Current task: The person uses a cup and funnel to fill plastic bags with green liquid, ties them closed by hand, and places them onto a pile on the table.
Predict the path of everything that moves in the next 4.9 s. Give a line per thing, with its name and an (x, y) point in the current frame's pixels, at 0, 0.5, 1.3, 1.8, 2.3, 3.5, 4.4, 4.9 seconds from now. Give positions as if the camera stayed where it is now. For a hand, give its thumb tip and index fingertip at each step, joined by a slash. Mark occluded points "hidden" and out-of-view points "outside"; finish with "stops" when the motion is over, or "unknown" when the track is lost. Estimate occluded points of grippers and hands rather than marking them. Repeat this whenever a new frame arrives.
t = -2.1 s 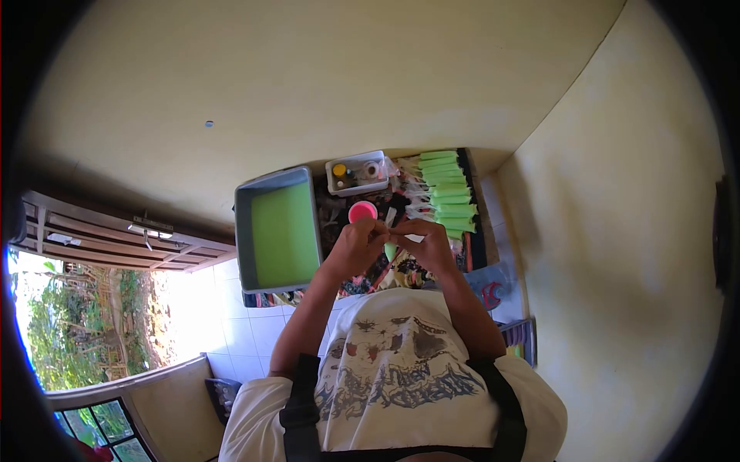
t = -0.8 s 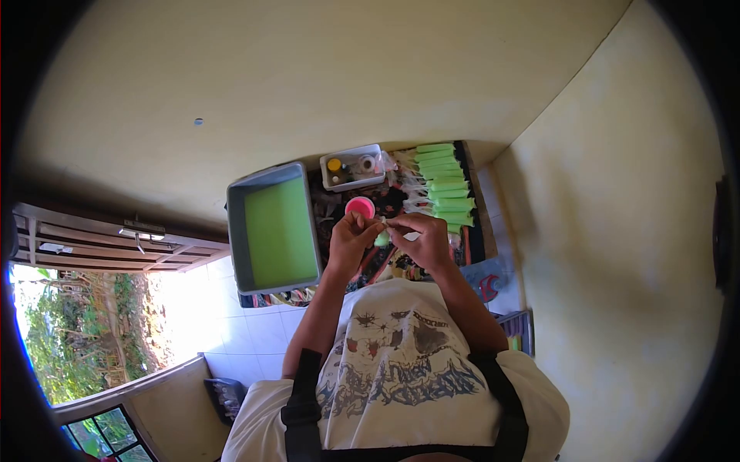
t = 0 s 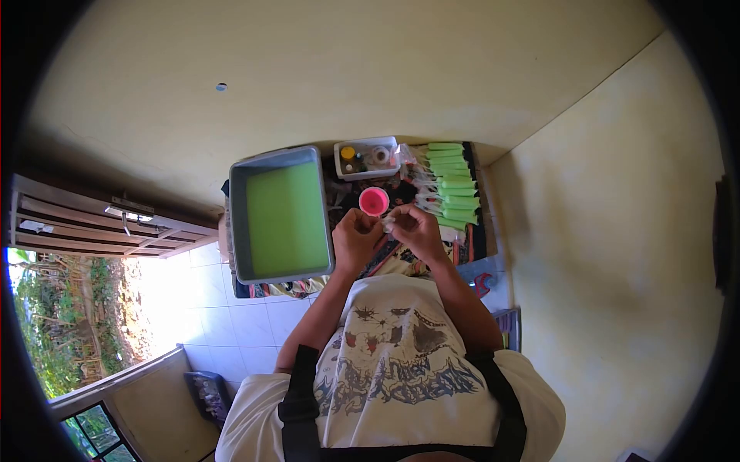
narrow plastic bag: (385, 229) (374, 232) (426, 228) (469, 209) (455, 171) hidden hidden hidden
narrow plastic bag: hidden hidden hidden hidden hidden (388, 227) (384, 227) (362, 227)
left hand: (380, 223)/(367, 228) (366, 230)/(364, 224) (418, 230)/(422, 224) (451, 201)/(454, 201) (418, 178)/(420, 176) (367, 255)/(370, 249) (376, 236)/(373, 216) (351, 231)/(347, 230)
right hand: (390, 223)/(389, 219) (381, 226)/(376, 223) (438, 217)/(428, 216) (471, 215)/(474, 197) (462, 177)/(458, 168) (392, 231)/(391, 231) (395, 225)/(398, 206) (375, 222)/(373, 202)

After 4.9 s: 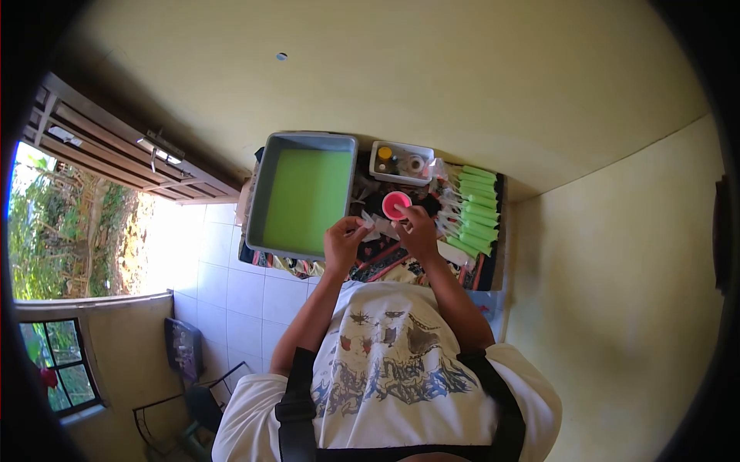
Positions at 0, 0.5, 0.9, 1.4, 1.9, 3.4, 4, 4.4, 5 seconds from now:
pink plastic funnel: (397, 206) (401, 198) (419, 196) (398, 206) (363, 205) (265, 209) (262, 208) (304, 200) (383, 177)
clear plastic cup: hidden (392, 204) (392, 204) (392, 204) (392, 204) (312, 194) (285, 200) (324, 178) (411, 160)
narrow plastic bag: (379, 225) (384, 225) (391, 229) (385, 236) (350, 240) hidden hidden hidden hidden
left hand: (367, 226)/(364, 224) (370, 228)/(364, 226) (381, 228)/(376, 225) (377, 235)/(373, 228) (355, 229)/(328, 203) (259, 225)/(237, 204) (252, 222)/(230, 202) (296, 218)/(271, 188) (386, 200)/(365, 157)
right hand: (393, 225)/(397, 205) (402, 212)/(406, 204) (437, 213)/(439, 203) (406, 230)/(403, 216) (367, 233)/(358, 220) (316, 197)/(307, 184) (292, 215)/(293, 182) (330, 199)/(346, 149) (431, 178)/(412, 134)

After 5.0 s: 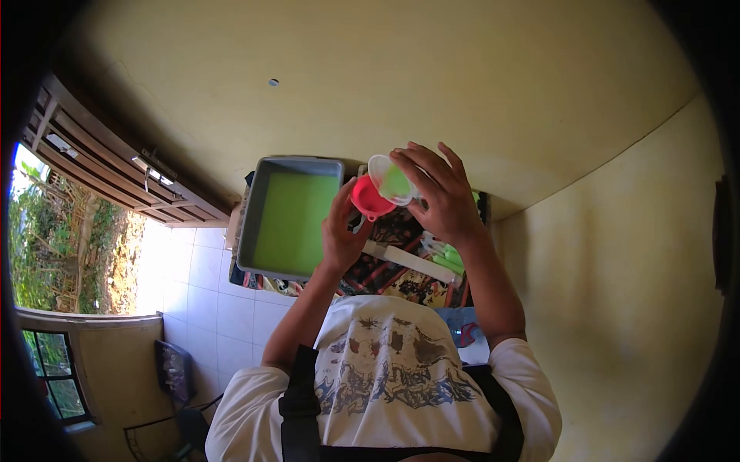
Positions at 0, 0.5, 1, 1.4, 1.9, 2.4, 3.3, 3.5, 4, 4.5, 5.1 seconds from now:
pink plastic funnel: (369, 199) (367, 187) (355, 183) (348, 187) (349, 189) (348, 190) (375, 217) (400, 207) (385, 226) stops
clear plastic cup: (394, 179) (389, 164) (371, 156) (374, 163) (365, 158) (394, 181) hidden hidden hidden hidden hidden
narrow plastic bag: hidden hidden (357, 216) (343, 220) (345, 221) (344, 222) (381, 236) (387, 239) (379, 239) stops
left hand: (372, 219)/(352, 178) (373, 206)/(348, 167) (358, 202)/(331, 162) (347, 208)/(325, 168) (346, 209)/(327, 168) (345, 212)/(323, 172) (378, 236)/(353, 200) (382, 235)/(358, 204) (373, 232)/(365, 221) (376, 232)/(370, 216) (379, 247)/(381, 238)
right hand: (413, 196)/(394, 155) (409, 177)/(383, 146) (388, 172)/(364, 135) (385, 185)/(380, 139) (374, 177)/(351, 148) (383, 197)/(415, 163) (370, 242)/(394, 184) (392, 223)/(415, 179) (385, 234)/(397, 201) (378, 237)/(377, 227) (378, 237)/(377, 237)

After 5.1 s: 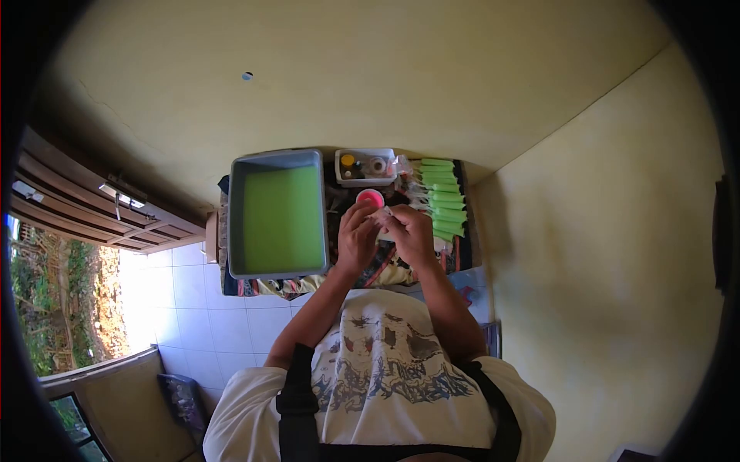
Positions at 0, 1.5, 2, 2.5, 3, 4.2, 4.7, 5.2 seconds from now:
narrow plastic bag: (383, 219) (435, 258) (437, 242) (458, 231) (461, 224) (482, 188) (468, 212) (420, 238)
left hand: (380, 225)/(381, 215) (418, 250)/(430, 248) (424, 243)/(435, 243) (457, 240)/(448, 241) (461, 215)/(455, 225) (478, 204)/(486, 188) (471, 217)/(461, 213) (413, 233)/(407, 229)
right hand: (382, 214)/(378, 214) (451, 279)/(447, 269) (471, 266)/(464, 260) (466, 224)/(458, 225) (462, 227)/(461, 215) (483, 188)/(483, 187) (467, 215)/(465, 204) (415, 235)/(413, 226)

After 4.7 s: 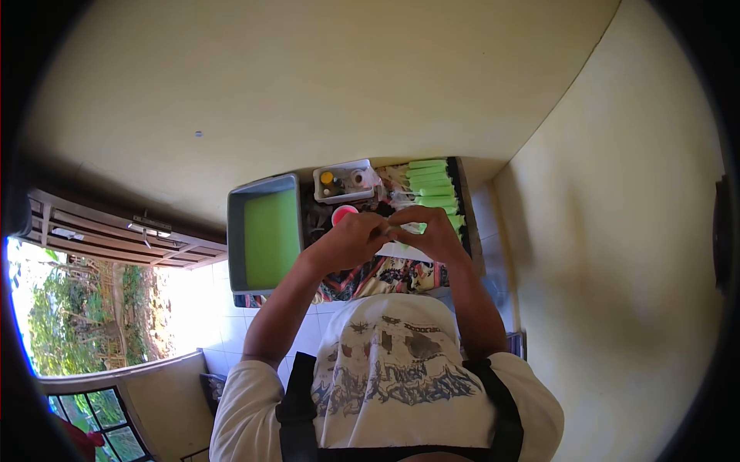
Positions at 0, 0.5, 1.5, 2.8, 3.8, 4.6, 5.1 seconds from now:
narrow plastic bag: (391, 232) (348, 261) (297, 262) (321, 230) (306, 235) (318, 243) (350, 243)
left hand: (390, 239)/(381, 234) (339, 257)/(337, 252) (298, 255)/(299, 251) (320, 235)/(319, 227) (310, 240)/(307, 232) (326, 244)/(325, 238) (353, 236)/(352, 230)
right hand: (391, 235)/(390, 221) (342, 258)/(343, 249) (298, 264)/(300, 252) (326, 220)/(327, 220) (307, 220)/(309, 216) (311, 229)/(315, 230) (347, 227)/(354, 206)

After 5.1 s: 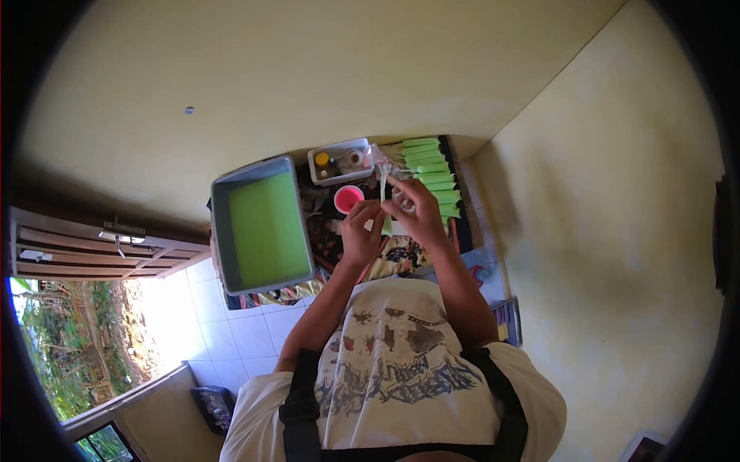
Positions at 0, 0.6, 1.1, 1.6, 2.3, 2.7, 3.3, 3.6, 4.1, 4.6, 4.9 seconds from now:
narrow plastic bag: (386, 219) (429, 177) (427, 171) stops
left hand: (384, 213)/(383, 206) (417, 173)/(420, 176) (412, 192)/(409, 190) (351, 221)/(354, 212) (306, 248)/(309, 241) (308, 249)/(313, 244) (329, 215)/(343, 216) (329, 202)/(334, 197) (341, 220)/(339, 216) (323, 231)/(318, 230) (321, 230)/(317, 230)
right hand: (385, 202)/(389, 180) (431, 186)/(433, 172) (433, 176)/(428, 165) (392, 244)/(388, 233) (350, 237)/(350, 227) (348, 233)/(350, 227) (344, 247)/(351, 241) (358, 254)/(364, 247) (343, 228)/(343, 208) (355, 218)/(353, 205) (351, 213)/(351, 207)

